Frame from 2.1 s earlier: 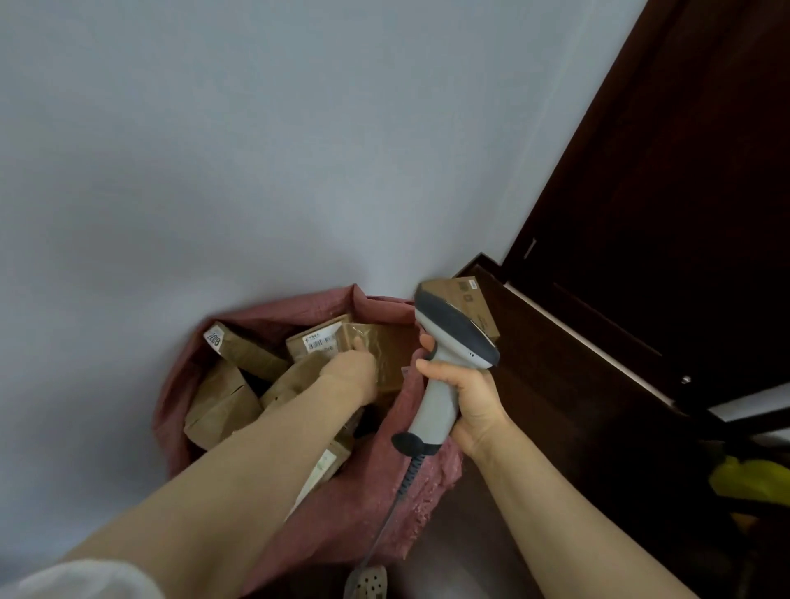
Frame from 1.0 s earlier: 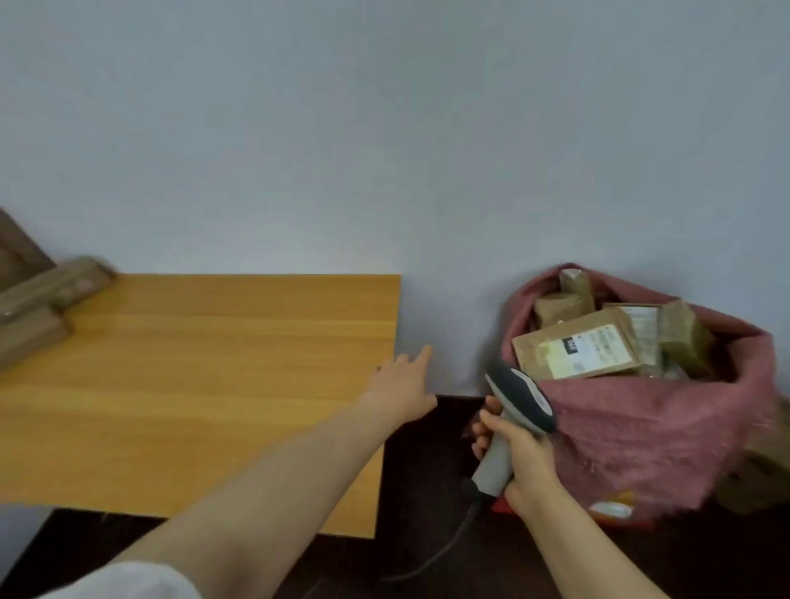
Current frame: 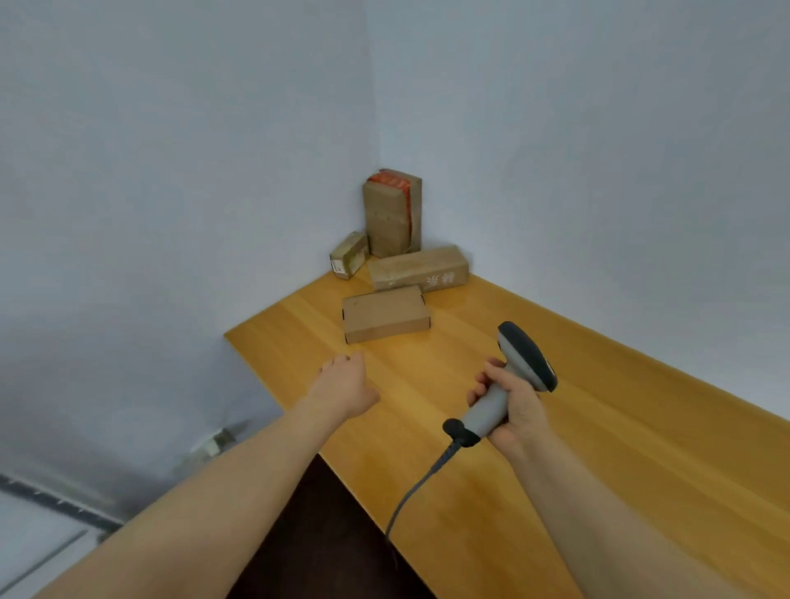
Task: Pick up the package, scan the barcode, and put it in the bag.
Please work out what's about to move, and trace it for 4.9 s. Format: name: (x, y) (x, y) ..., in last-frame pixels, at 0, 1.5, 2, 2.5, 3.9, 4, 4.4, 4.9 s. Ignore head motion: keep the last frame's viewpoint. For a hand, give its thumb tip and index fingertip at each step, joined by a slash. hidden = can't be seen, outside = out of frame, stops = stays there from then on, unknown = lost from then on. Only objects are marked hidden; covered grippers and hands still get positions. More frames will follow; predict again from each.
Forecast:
gray handheld barcode scanner: (506, 383) (427, 348) (433, 351) (432, 336) (473, 378) (518, 418) outside hidden
flat cardboard box labeled 060: (385, 314) (395, 311) (414, 321) (427, 298) (463, 327) (486, 345) outside hidden
left hand: (376, 388)/(358, 352) (367, 316)/(376, 285) (376, 332)/(381, 326) (389, 325)/(391, 314) (417, 351)/(420, 342) (435, 367)/(439, 360) outside unknown
right hand: (477, 370)/(480, 368) (409, 338)/(412, 337) (415, 335)/(417, 342) (408, 328)/(413, 333) (450, 356)/(455, 363) (490, 391)/(498, 395) outside unknown

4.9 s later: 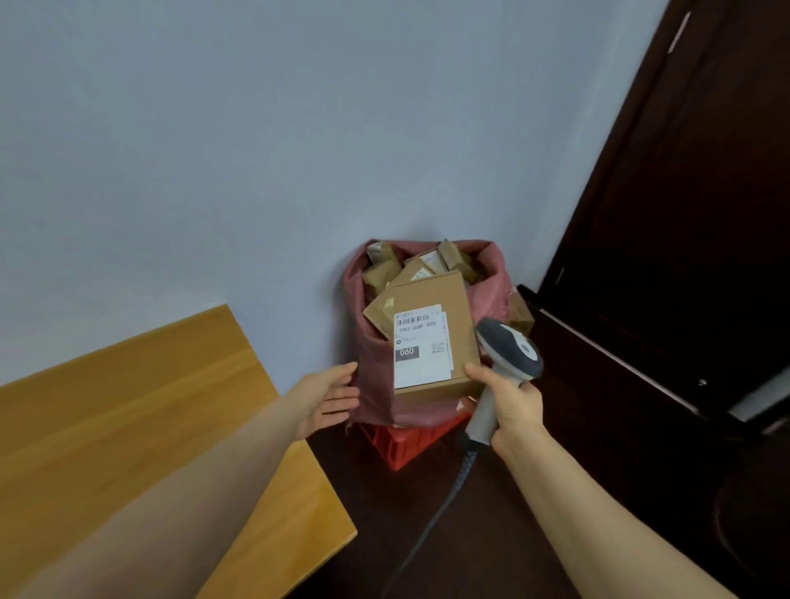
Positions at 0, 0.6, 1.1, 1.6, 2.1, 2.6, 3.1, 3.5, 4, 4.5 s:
gray handheld barcode scanner: (500, 377) (482, 262) (463, 254) (438, 183) (406, 230) (390, 242) (398, 253) (430, 263) (359, 412) outside
pink woven sack: (426, 333) (426, 333) (429, 329) (422, 323) (426, 302) (431, 286) (423, 272) (432, 281) (467, 312) hidden
flat cardboard box labeled 060: (433, 337) (429, 279) (423, 280) (410, 227) (414, 273) (400, 282) (384, 273) (387, 281) (387, 281) hidden
left hand: (357, 367)/(358, 379) (373, 326)/(368, 334) (365, 321)/(365, 327) (357, 260)/(358, 267) (359, 252)/(365, 263) (358, 246)/(370, 255) (357, 248)/(365, 258) (361, 288)/(352, 286) (280, 454)/(248, 419) outside
right hand: (463, 371)/(482, 368) (460, 273)/(469, 266) (445, 266)/(452, 253) (424, 197)/(434, 197) (411, 246)/(413, 241) (377, 261)/(390, 251) (378, 264)/(391, 261) (413, 267)/(416, 268) (334, 437)/(340, 433) outside

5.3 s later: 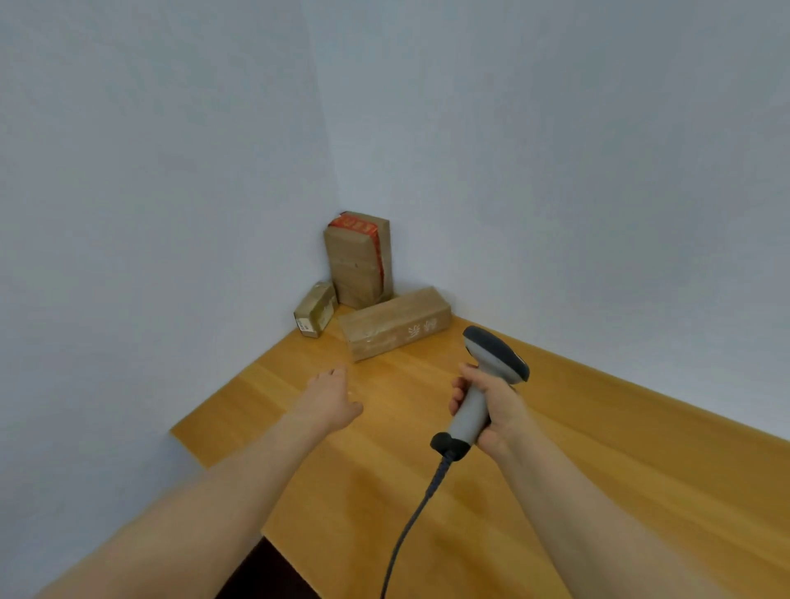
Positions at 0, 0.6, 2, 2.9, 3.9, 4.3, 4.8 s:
gray handheld barcode scanner: (484, 385) (425, 343) (427, 399) (394, 378) (403, 375) (411, 393) (465, 434)
long cardboard box labeled 010: (395, 324) (395, 319) (389, 373) (381, 339) (386, 335) (390, 350) (439, 370)
left hand: (361, 399)/(343, 367) (369, 346)/(356, 300) (354, 396)/(360, 396) (342, 367)/(345, 307) (337, 355)/(347, 298) (338, 371)/(349, 310) (382, 388)/(398, 325)
right hand: (452, 372)/(455, 374) (407, 334)/(409, 335) (408, 388)/(410, 390) (370, 370)/(377, 376) (375, 383)/(381, 383) (383, 400)/(389, 402) (429, 426)/(438, 427)

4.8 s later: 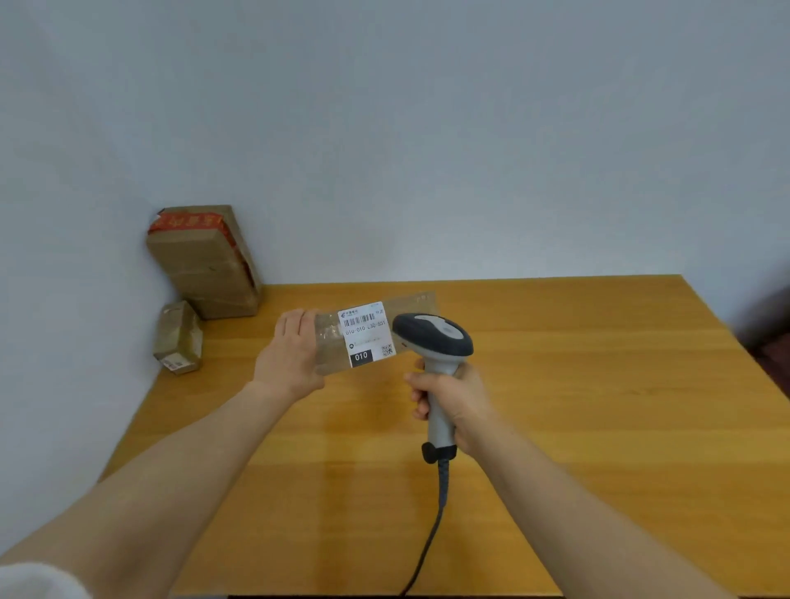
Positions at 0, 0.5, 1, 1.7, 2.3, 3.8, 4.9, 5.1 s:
gray handheld barcode scanner: (438, 371) outside outside outside outside outside outside outside
pink woven sack: (775, 361) (775, 361) (775, 361) outside outside outside outside outside
long cardboard box labeled 010: (370, 333) (689, 330) outside outside outside outside outside outside
left hand: (326, 378)/(313, 309) (629, 388)/(598, 312) outside outside outside outside outside outside
right hand: (404, 381)/(413, 378) outside outside outside outside outside outside outside

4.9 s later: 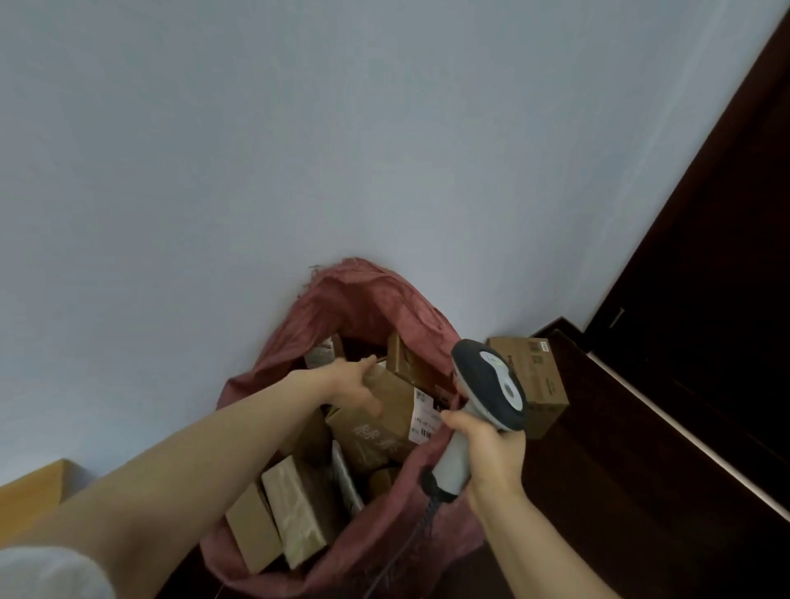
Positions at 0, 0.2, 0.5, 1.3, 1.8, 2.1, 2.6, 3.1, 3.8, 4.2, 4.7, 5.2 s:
gray handheld barcode scanner: (476, 414) (469, 414) (458, 417) (435, 476) outside outside hidden hidden hidden hidden hidden hidden
pink woven sack: (352, 438) (357, 439) (355, 436) (344, 462) (309, 535) outside stops
left hand: (380, 410)/(372, 361) (391, 404)/(402, 382) (273, 391)/(255, 371) (230, 475)/(228, 491) (199, 565)/(167, 538) outside unknown
right hand: (436, 416)/(464, 393) (429, 419)/(450, 392) (422, 422)/(443, 399) (393, 486)/(418, 460) outside outside unknown

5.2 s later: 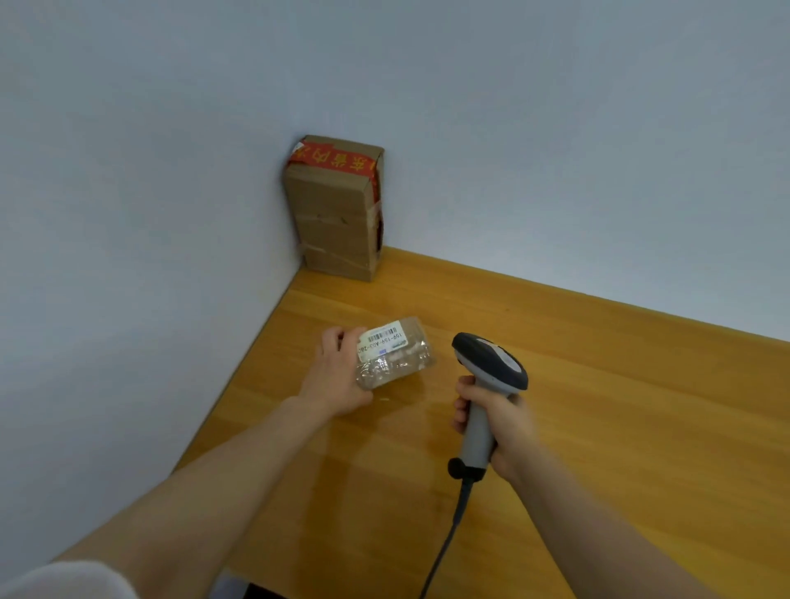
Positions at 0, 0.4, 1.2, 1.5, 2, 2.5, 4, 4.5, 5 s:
gray handheld barcode scanner: (485, 398) (580, 428) (736, 551) (726, 556) (708, 544) outside outside outside outside
small taped box with barcode sticker: (393, 353) (494, 395) (511, 389) (505, 392) (520, 392) outside outside outside outside
left hand: (373, 395)/(362, 326) (483, 439)/(433, 346) (497, 422)/(450, 366) (486, 420)/(441, 364) (496, 413)/(458, 355) outside outside outside outside
right hand: (452, 390)/(455, 390) (540, 417)/(545, 406) (671, 563)/(710, 587) (658, 570)/(695, 586) (646, 551)/(679, 560) outside outside outside outside

